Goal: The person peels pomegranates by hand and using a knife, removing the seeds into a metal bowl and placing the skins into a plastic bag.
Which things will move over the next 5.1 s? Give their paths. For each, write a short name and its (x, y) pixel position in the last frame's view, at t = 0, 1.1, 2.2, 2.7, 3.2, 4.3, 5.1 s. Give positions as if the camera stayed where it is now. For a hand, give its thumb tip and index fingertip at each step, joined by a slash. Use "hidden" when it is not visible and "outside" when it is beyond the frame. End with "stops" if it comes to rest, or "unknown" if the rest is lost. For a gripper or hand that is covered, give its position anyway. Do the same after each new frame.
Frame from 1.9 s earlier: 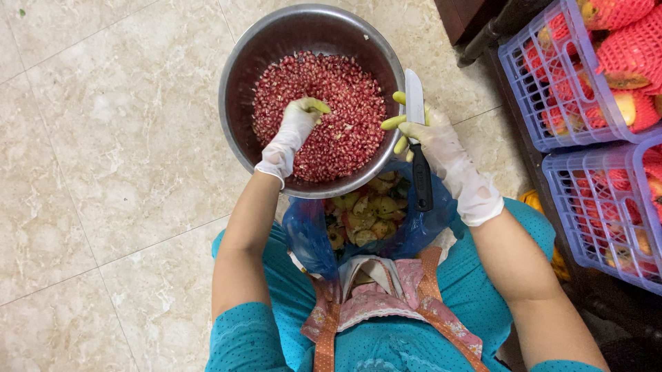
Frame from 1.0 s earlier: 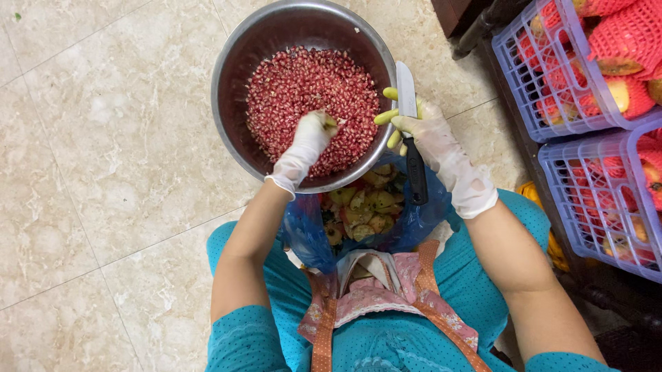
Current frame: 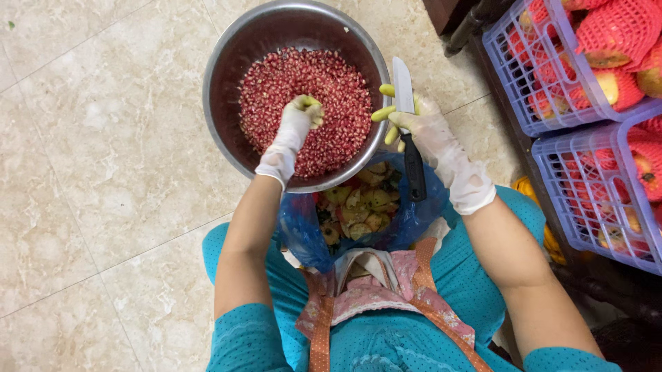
black-handled knife: (409, 128) (347, 142) (338, 131) (333, 121) stops
small pomegranate scrap with seeds: hidden hidden hidden (324, 156) (325, 153) (302, 151) (294, 152)
left hand: (318, 110)/(320, 108) (336, 206)/(338, 193) (309, 162)/(310, 157) (325, 161)/(327, 154) (323, 162)/(325, 140) (299, 157)/(299, 147) (292, 160)/(294, 146)
right hand: (393, 120)/(384, 92) (343, 147)/(339, 132) (339, 151)/(330, 117) (328, 156)/(324, 152) (328, 150)/(324, 145) (303, 155)/(308, 149) (298, 166)/(298, 154)

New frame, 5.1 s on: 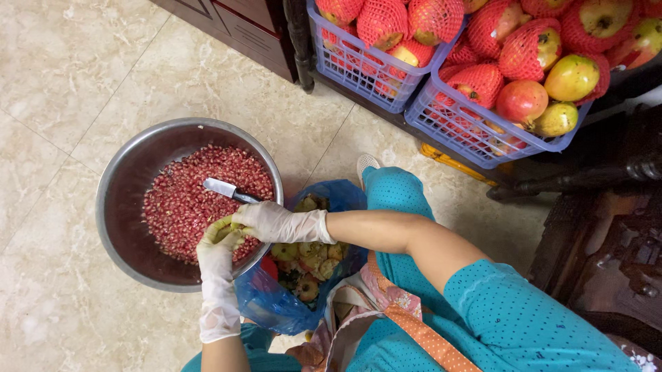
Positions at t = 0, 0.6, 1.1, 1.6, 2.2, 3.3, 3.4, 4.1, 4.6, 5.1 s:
black-handled knife: (235, 192) (235, 192) (235, 192) (235, 192) (235, 192) (235, 192) (235, 192) (235, 192) (235, 192) (233, 164)
red-orange pomegranate: (521, 101) (521, 101) (521, 101) (521, 101) (522, 115) (493, 139) (494, 140) (358, 115) (220, 187) (202, 191)
yellow pomegranate: (572, 77) (572, 77) (572, 77) (572, 77) (591, 84) (515, 81) (515, 80) (317, 69) (178, 183) (165, 176)
small green spotted pomegranate: (555, 119) (555, 119) (555, 119) (555, 119) (555, 119) (546, 94) (549, 91) (345, 69) (214, 175) (195, 173)
left hand: (237, 231)/(234, 220) (292, 244)/(286, 237) (409, 174)/(397, 125) (523, 148)/(537, 75) (519, 141)/(514, 88) (499, 98)/(492, 93) (496, 97)/(488, 93) (317, 82)/(335, 73) (178, 188)/(206, 171) (169, 197)/(191, 180)
right hand: (241, 234)/(235, 225) (267, 185)/(262, 153) (540, 89)/(607, 62) (541, 107)/(624, 76) (560, 109)/(602, 80) (516, 108)/(539, 65) (516, 104)/(538, 63) (338, 85)/(324, 42) (192, 154)/(190, 143) (271, 162)/(252, 133)

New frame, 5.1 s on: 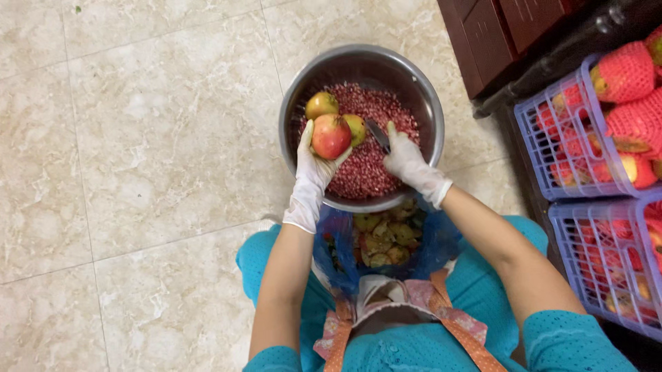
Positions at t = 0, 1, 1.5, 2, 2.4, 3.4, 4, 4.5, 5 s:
black-handled knife: (386, 144) (401, 178) (402, 177) (409, 195) (413, 181) (415, 176) (428, 174) (427, 192) (424, 204)
red-orange pomegranate: (330, 136) (357, 162) (361, 166) (360, 181) (365, 166) (364, 174) (358, 175) (322, 170) (322, 170)
round pomegranate cap: hidden hidden hidden hidden hidden (373, 158) (389, 141) (367, 154) (358, 154)
left hand: (306, 122)/(324, 119) (370, 181)/(352, 143) (376, 188)/(351, 143) (348, 166)/(368, 162) (378, 184)/(358, 145) (365, 169)/(360, 155) (368, 197)/(356, 156) (368, 167)/(365, 143) (365, 172)/(356, 154)
right hand: (387, 155)/(394, 120) (389, 184)/(383, 155) (387, 184)/(382, 159) (393, 202)/(383, 163) (394, 191)/(386, 160) (388, 182)/(390, 158) (410, 146)/(408, 175) (398, 159)/(393, 173) (386, 172)/(380, 153)

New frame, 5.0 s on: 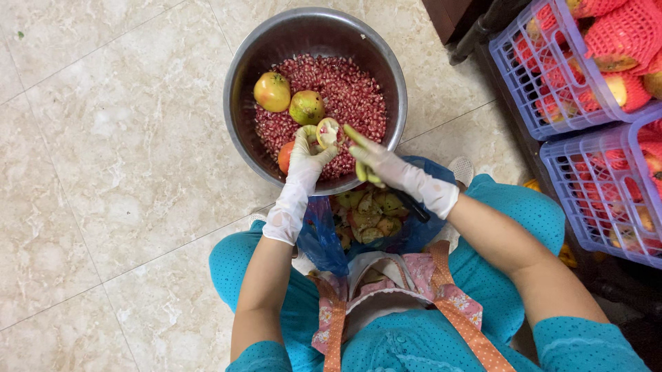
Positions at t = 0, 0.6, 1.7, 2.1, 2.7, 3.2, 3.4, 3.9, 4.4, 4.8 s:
black-handled knife: (387, 180) (387, 179) (388, 176) (398, 168) (379, 177) (375, 173) (371, 161) (377, 170) (367, 169) (382, 162)
red-orange pomegranate: (290, 158) (290, 158) (290, 158) (302, 150) (323, 132) (328, 136) (328, 140) (326, 129) (327, 142) (320, 135)
left hand: (338, 149)/(325, 132) (338, 155)/(325, 137) (340, 160)/(326, 142) (332, 159)/(302, 134) (321, 133)/(313, 113) (329, 132)/(317, 116) (312, 129)/(323, 122) (322, 129)/(310, 119) (318, 137)/(322, 122) (303, 132)/(308, 124)
right hand: (355, 147)/(348, 127) (355, 142)/(349, 126) (360, 136)/(357, 121) (376, 128)/(369, 118) (360, 157)/(344, 144) (354, 160)/(348, 131) (354, 167)/(350, 129) (354, 162)/(347, 131) (353, 166)/(349, 123) (361, 161)/(351, 126)

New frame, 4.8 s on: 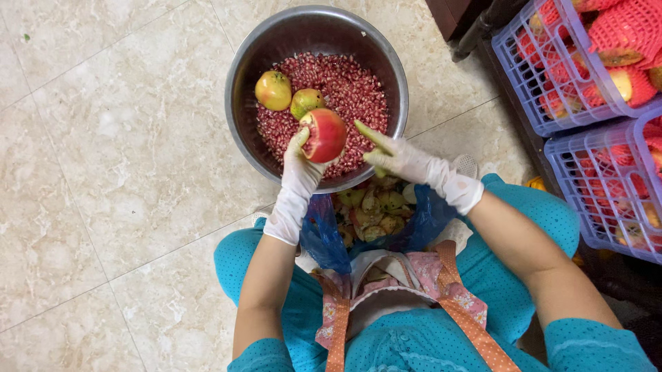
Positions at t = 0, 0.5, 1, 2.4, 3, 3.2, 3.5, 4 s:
black-handled knife: (385, 162) (382, 178) (368, 167) (371, 166) (379, 176) (377, 175) (378, 170) (379, 155)
red-orange pomegranate: (323, 135) (325, 134) (331, 147) (334, 143) (326, 129) (327, 130) (329, 134) (328, 141)
left hand: (307, 131)/(311, 124) (332, 135)/(311, 113) (312, 130)/(336, 133) (313, 127)/(336, 127) (313, 126)/(308, 121) (318, 128)/(309, 116) (332, 133)/(315, 115) (303, 122)/(340, 131)
right hand: (364, 161)/(354, 126) (354, 161)/(347, 133) (357, 175)/(349, 126) (361, 170)/(355, 129) (360, 161)/(350, 136) (357, 159)/(349, 135) (356, 159)/(350, 135) (366, 154)/(359, 112)

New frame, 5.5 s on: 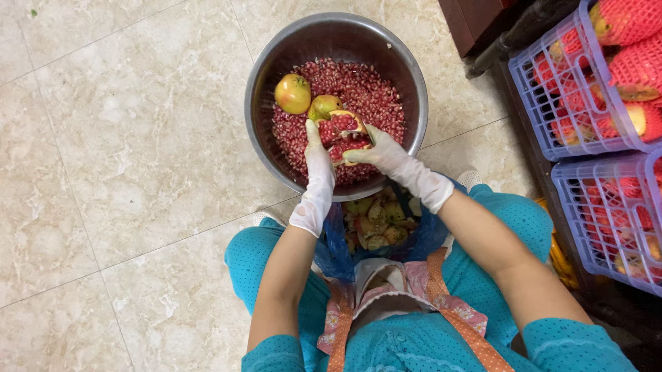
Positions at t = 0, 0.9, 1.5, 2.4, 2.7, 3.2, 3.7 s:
black-handled knife: (383, 161) (403, 125) (371, 143) (377, 134) (385, 145) (380, 140) (369, 150)
red-orange pomegranate: (343, 137) (345, 139) (360, 118) (358, 119) (355, 118) (352, 121) (355, 124)
left hand: (307, 124)/(328, 119) (346, 135)/(337, 136) (337, 118)/(352, 115) (349, 126)/(355, 120) stops
right hand: (348, 156)/(346, 135) (390, 109)/(396, 74) (377, 172)/(362, 150) (374, 169)/(367, 169) (374, 170)/(366, 170) (384, 166)/(375, 166) (377, 167)/(369, 171)

